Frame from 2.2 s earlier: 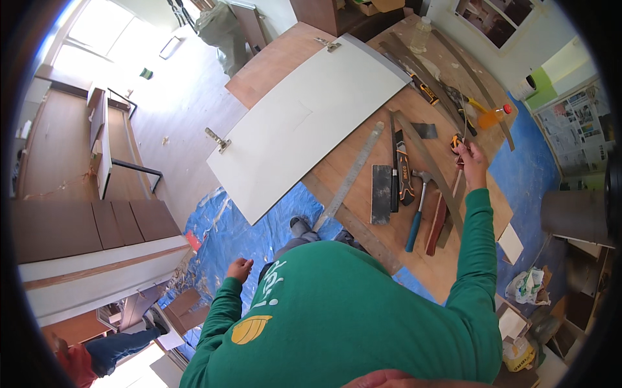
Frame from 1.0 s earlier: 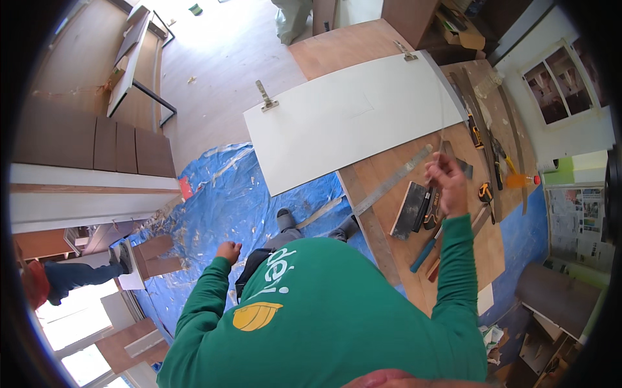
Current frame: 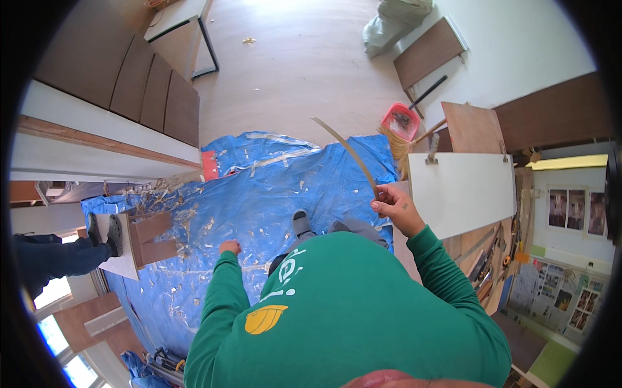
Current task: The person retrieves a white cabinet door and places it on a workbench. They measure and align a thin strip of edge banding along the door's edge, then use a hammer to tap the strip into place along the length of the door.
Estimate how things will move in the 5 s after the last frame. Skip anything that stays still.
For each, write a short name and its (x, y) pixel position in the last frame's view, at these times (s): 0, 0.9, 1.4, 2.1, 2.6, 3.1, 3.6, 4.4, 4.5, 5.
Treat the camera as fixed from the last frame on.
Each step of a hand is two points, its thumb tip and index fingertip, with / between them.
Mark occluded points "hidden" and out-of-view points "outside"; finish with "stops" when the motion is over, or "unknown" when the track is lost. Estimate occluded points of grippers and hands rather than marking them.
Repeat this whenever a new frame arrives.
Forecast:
short brown edge banding strip: (354, 154) (354, 26) (386, 10) outside outside outside outside outside outside outside
left hand: (237, 241)/(237, 240) (244, 156)/(241, 153) (295, 25)/(292, 30) outside outside outside outside outside outside outside
right hand: (374, 205)/(373, 191) (371, 54)/(370, 51) (383, 31)/(389, 31) (409, 21)/(416, 26) (392, 50)/(393, 60) (395, 39)/(396, 47) (396, 40)/(395, 48) (393, 37)/(393, 45) stops

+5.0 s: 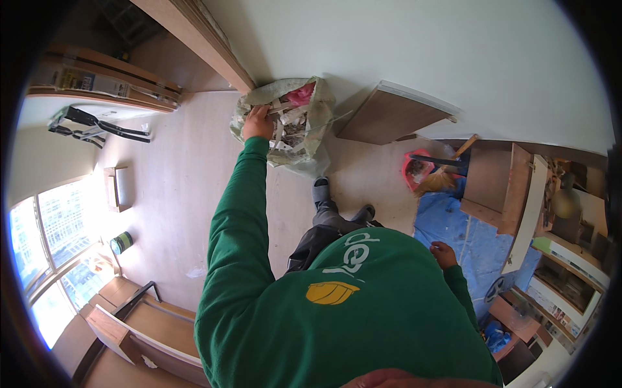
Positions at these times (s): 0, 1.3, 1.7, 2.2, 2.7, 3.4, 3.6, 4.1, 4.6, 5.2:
left hand: (267, 115)/(269, 105) (297, 107)/(292, 97) (298, 106)/(291, 100) (297, 102)/(294, 101) (315, 131)/(311, 128) (271, 125)/(268, 124) (272, 125)/(269, 124) (270, 120)/(266, 121) (255, 108)/(249, 109) (265, 100)/(257, 101)
right hand: (431, 247)/(431, 245) (430, 260)/(432, 256) (430, 262)/(432, 259) (422, 263)/(424, 259) (419, 276)/(419, 271) (423, 286)/(422, 283) (423, 276)/(423, 273) (425, 273)/(425, 270) (426, 273)/(426, 271) (428, 283)/(428, 280)

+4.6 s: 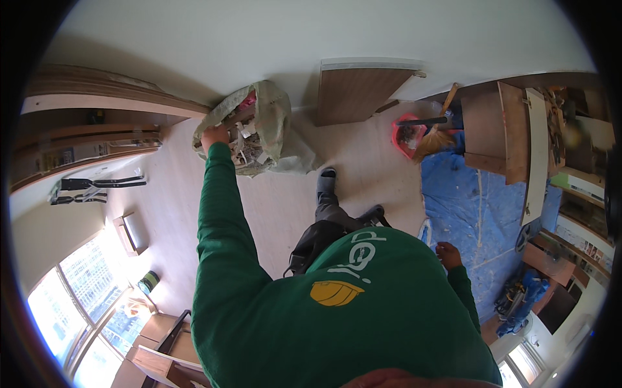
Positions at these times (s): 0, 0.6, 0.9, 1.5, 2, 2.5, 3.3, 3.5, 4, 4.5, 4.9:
left hand: (220, 127)/(216, 129) (228, 116)/(223, 119) (236, 125)/(228, 117) (265, 110)/(251, 112) (437, 220)/(436, 214) (506, 278)/(499, 280) (532, 189)/(536, 177) (533, 188)/(537, 176) stops
right hand: (436, 247)/(437, 243) (440, 257)/(441, 254) (438, 255)/(440, 251) (427, 268)/(428, 264) (424, 285)/(420, 292) (414, 285)/(411, 284) (482, 282)/(479, 282) (504, 263)/(501, 262) (536, 223)/(538, 218) (532, 218)/(538, 208) (529, 226)/(539, 214)

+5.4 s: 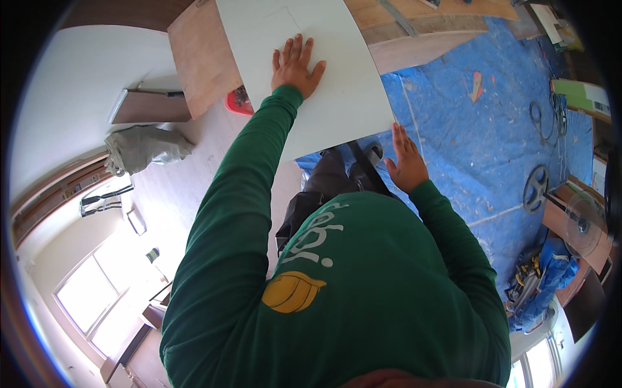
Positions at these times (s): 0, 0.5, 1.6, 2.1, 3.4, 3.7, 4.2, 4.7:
right hand: (389, 158)/(397, 124) (391, 162)/(399, 126) (394, 124)/(388, 128) (391, 122)/(388, 130) (383, 141)/(387, 122) (387, 163)/(388, 142) (426, 194)/(428, 187) (433, 187)/(434, 185)

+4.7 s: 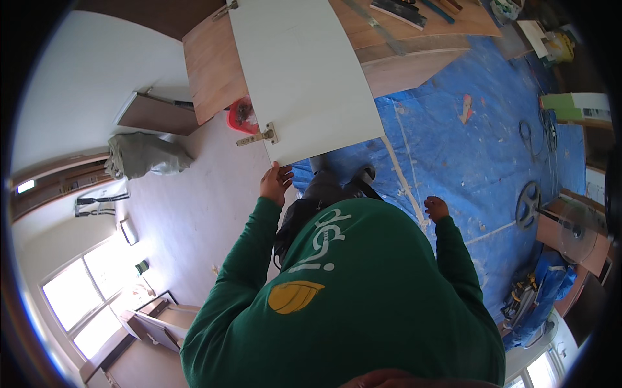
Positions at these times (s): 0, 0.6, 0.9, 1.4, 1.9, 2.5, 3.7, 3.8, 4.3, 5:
long brown edge banding strip: hidden hidden hidden hidden outside outside outside outside outside (463, 20)
left hand: (274, 162)/(284, 164) (267, 164)/(280, 167) (268, 163)/(282, 162) (276, 157)/(289, 158) (274, 154)/(291, 159) (284, 161)/(297, 169) (370, 183)/(376, 184) (385, 166)/(392, 169) (388, 65)/(390, 65) (363, 34)/(365, 41)
right hand: (424, 201)/(424, 200) (419, 216)/(419, 217) (417, 205)/(417, 205) (403, 176)/(399, 173) (379, 136)/(371, 133) (399, 130)/(401, 130) outside outside (444, 38)/(436, 51) (451, 59)/(447, 77)

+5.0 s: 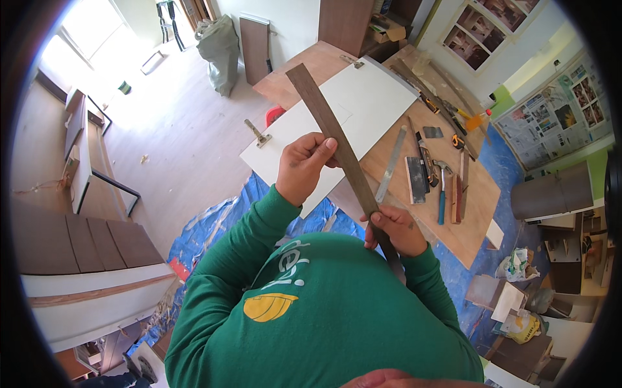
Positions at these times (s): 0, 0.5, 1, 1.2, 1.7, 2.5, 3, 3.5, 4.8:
long brown edge banding strip: (348, 160) (342, 167) (340, 161) (338, 158) (383, 146) (417, 155) (421, 160) (260, 161) (206, 180)
left hand: (333, 141)/(335, 147) (300, 111)/(305, 112) (278, 91)/(285, 95) (268, 86)/(277, 92) (258, 114)/(263, 138) (348, 149)/(366, 149) (341, 146)/(359, 146) (197, 87)/(220, 85) (217, 169)/(224, 167)
right hand: (376, 214)/(363, 221) (374, 219)/(362, 223) (376, 218)/(363, 220) (376, 216)/(363, 218) (396, 202)/(381, 204) (484, 177)/(479, 162) (475, 184)/(469, 169) (358, 224)/(345, 227) (315, 246)/(314, 246)

